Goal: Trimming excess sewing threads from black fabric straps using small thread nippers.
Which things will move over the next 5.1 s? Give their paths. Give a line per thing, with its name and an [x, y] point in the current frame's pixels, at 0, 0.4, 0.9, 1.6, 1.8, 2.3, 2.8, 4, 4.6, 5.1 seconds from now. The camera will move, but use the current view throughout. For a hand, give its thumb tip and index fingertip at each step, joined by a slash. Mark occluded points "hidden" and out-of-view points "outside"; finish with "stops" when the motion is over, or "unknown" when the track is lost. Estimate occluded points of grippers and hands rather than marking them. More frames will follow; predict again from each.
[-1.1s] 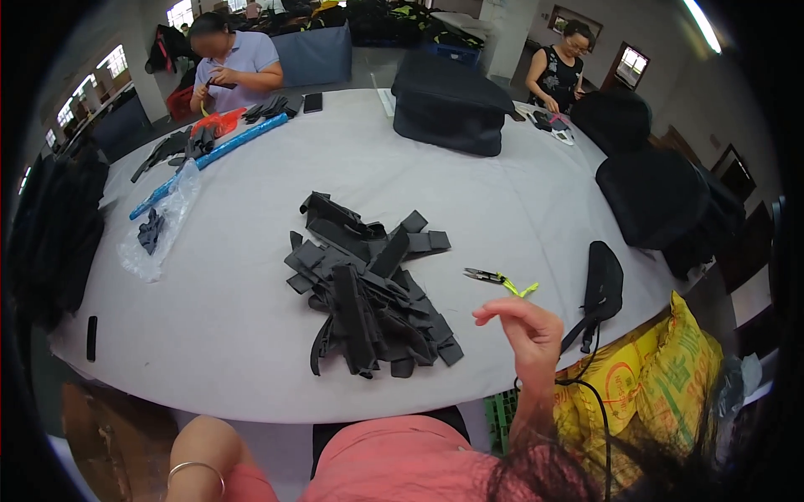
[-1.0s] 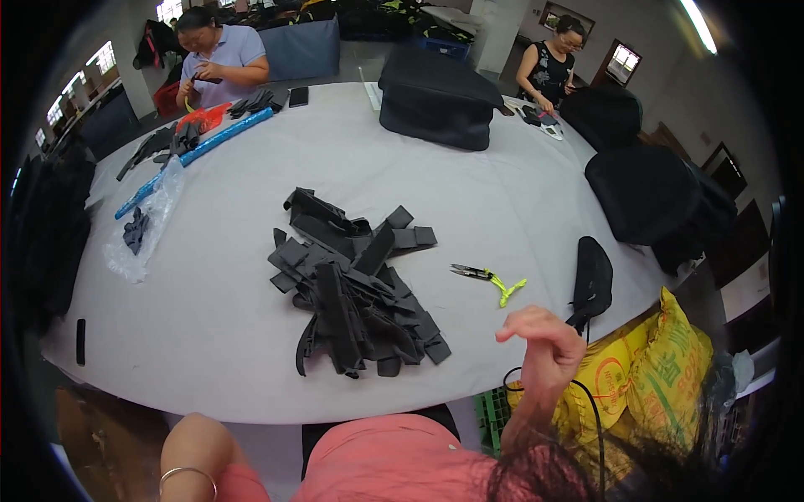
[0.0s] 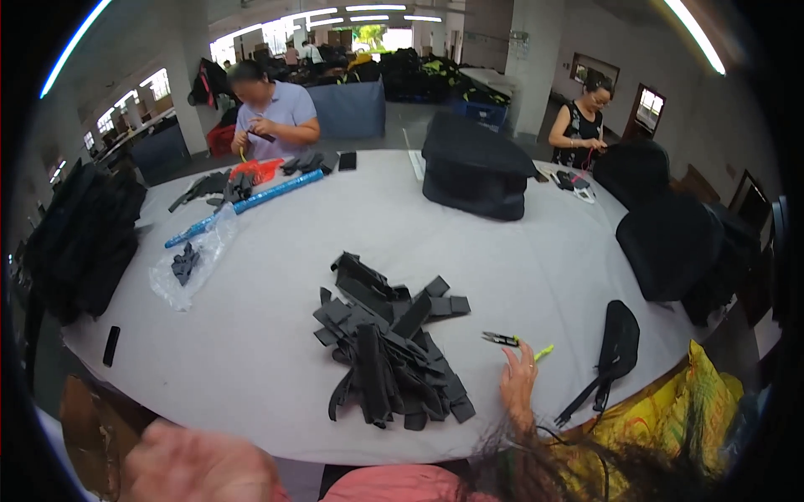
thread nippers with neon yellow ribbon: [502, 339] [502, 339] [502, 339] [502, 339] [502, 339] [502, 339] [513, 361] [514, 361] [514, 362] [524, 366]
pile of black fabric straps: [387, 345] [387, 345] [387, 345] [387, 345] [387, 345] [395, 341] [444, 315] stops
black fabric strap with sewn loops: [372, 374] [372, 374] [372, 374] [372, 374] [372, 374] [387, 367] [466, 336] stops
right hand: [507, 367]/[504, 349] [510, 368]/[512, 347] [516, 367]/[517, 347] [517, 367]/[517, 349] [518, 368]/[518, 349] [514, 367]/[512, 345] [514, 363]/[521, 354] [522, 364]/[522, 366] [521, 363]/[521, 365] [533, 368]/[530, 371]

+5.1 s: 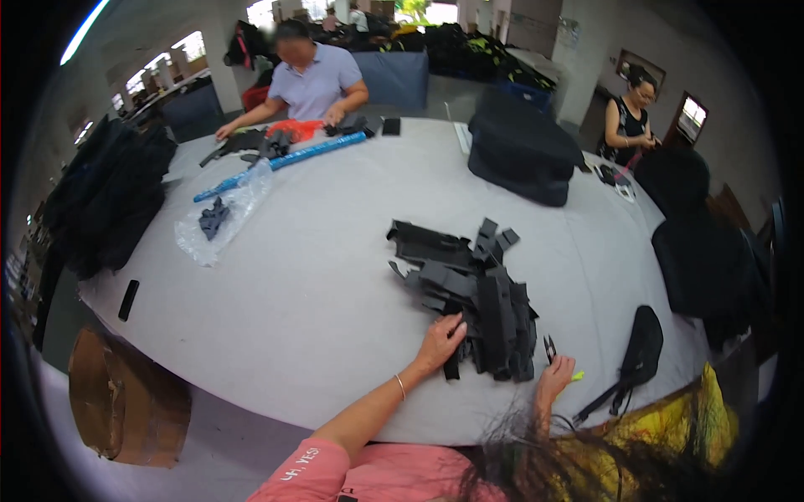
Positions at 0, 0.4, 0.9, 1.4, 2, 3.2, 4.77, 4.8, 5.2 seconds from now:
thread nippers with neon yellow ribbon: [550, 351] [548, 340] [504, 334] [496, 353] [505, 347] [501, 348] [500, 355] [494, 359] [421, 376]
black fabric strap with sewn loops: [494, 320] [494, 320] [489, 307] [449, 347] [437, 357] [433, 360] [367, 378] stops
left hand: [463, 326]/[461, 315] [461, 326]/[462, 318] [456, 324]/[455, 313] [451, 323]/[450, 313] [450, 321]/[448, 311] [433, 347]/[434, 328] [357, 358]/[366, 355] stops
right hand: [556, 354]/[552, 357] [556, 338]/[547, 333] [485, 329]/[503, 321] [468, 346]/[474, 344] [497, 334]/[490, 335] [496, 347]/[496, 334] [495, 352]/[501, 335] [490, 355]/[498, 336] [422, 381]/[418, 362]

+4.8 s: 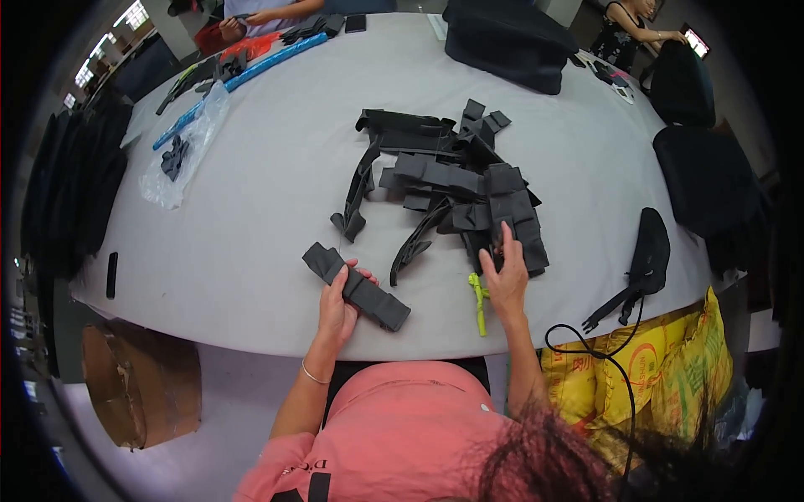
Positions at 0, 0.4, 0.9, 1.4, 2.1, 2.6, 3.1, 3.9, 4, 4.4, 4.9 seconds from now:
thread nippers with neon yellow ribbon: [498, 255] [417, 278] [394, 271] [398, 264] [383, 232] [389, 227] [390, 239] [498, 209] [503, 228] [434, 266] [435, 260]
pile of black fabric straps: [461, 183] [496, 164] stops
black fabric strap with sewn loops: [357, 287] [361, 285] [346, 275] [358, 282] [346, 288] [375, 295] [372, 303] [370, 311] [383, 302] [409, 282] [415, 282]
left hand: [341, 266]/[353, 261] [346, 265]/[358, 260] [339, 256]/[350, 246] [353, 256]/[369, 248] [331, 264]/[356, 254] [349, 270]/[390, 271] [348, 269]/[382, 280] [374, 288]/[373, 283] [385, 287]/[384, 282] [397, 261]/[398, 247] [406, 288]/[403, 271]
right hand: [492, 251]/[500, 229] [417, 284]/[410, 263] [402, 274]/[394, 269] [399, 268]/[393, 262] [383, 239]/[375, 224] [389, 232]/[382, 221] [379, 241]/[386, 225] [496, 215]/[497, 199] [497, 229]/[500, 214] [420, 266]/[419, 243] [419, 257]/[416, 250]

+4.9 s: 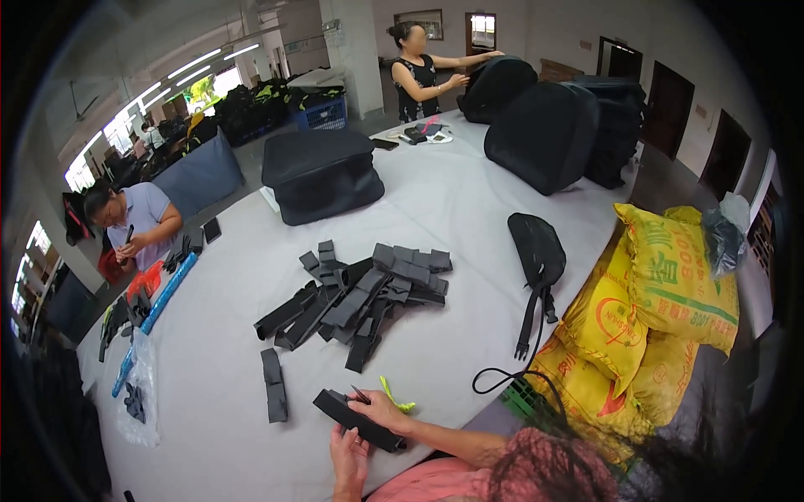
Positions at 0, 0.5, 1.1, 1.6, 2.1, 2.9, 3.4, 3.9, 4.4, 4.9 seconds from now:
thread nippers with neon yellow ribbon: [362, 397] [367, 394] [365, 409] [374, 395] [380, 412] [367, 402] [375, 404] stops
left hand: [352, 431]/[344, 419] [349, 426]/[352, 417] [357, 432]/[352, 425] [350, 429]/[348, 416] [354, 428]/[349, 416] [359, 426]/[357, 415] [363, 425]/[360, 415] stops
right hand: [347, 404]/[344, 398] [352, 399]/[347, 396] [354, 411]/[350, 404] [359, 409]/[353, 392] [375, 418]/[363, 401] [372, 405]/[360, 396] [378, 404]/[367, 396] stops

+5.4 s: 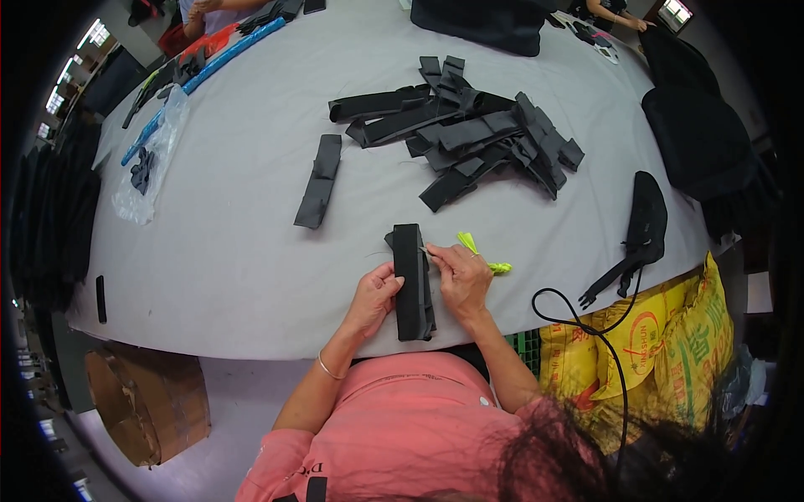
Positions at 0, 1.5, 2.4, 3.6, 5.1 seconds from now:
thread nippers with neon yellow ribbon: [431, 255] [435, 283] [456, 266] [441, 268] [454, 265]
black fabric strap with sewn loops: [411, 282] [395, 262] [398, 263] [399, 265] [391, 247]
left hand: [400, 276]/[408, 264] [387, 269]/[388, 248] [389, 270]/[386, 246] [389, 273]/[384, 249] [382, 267]/[386, 256]
right hand: [437, 260]/[432, 245] [433, 287]/[434, 272] [452, 270]/[452, 258] [442, 272]/[442, 262] [433, 268]/[431, 262]

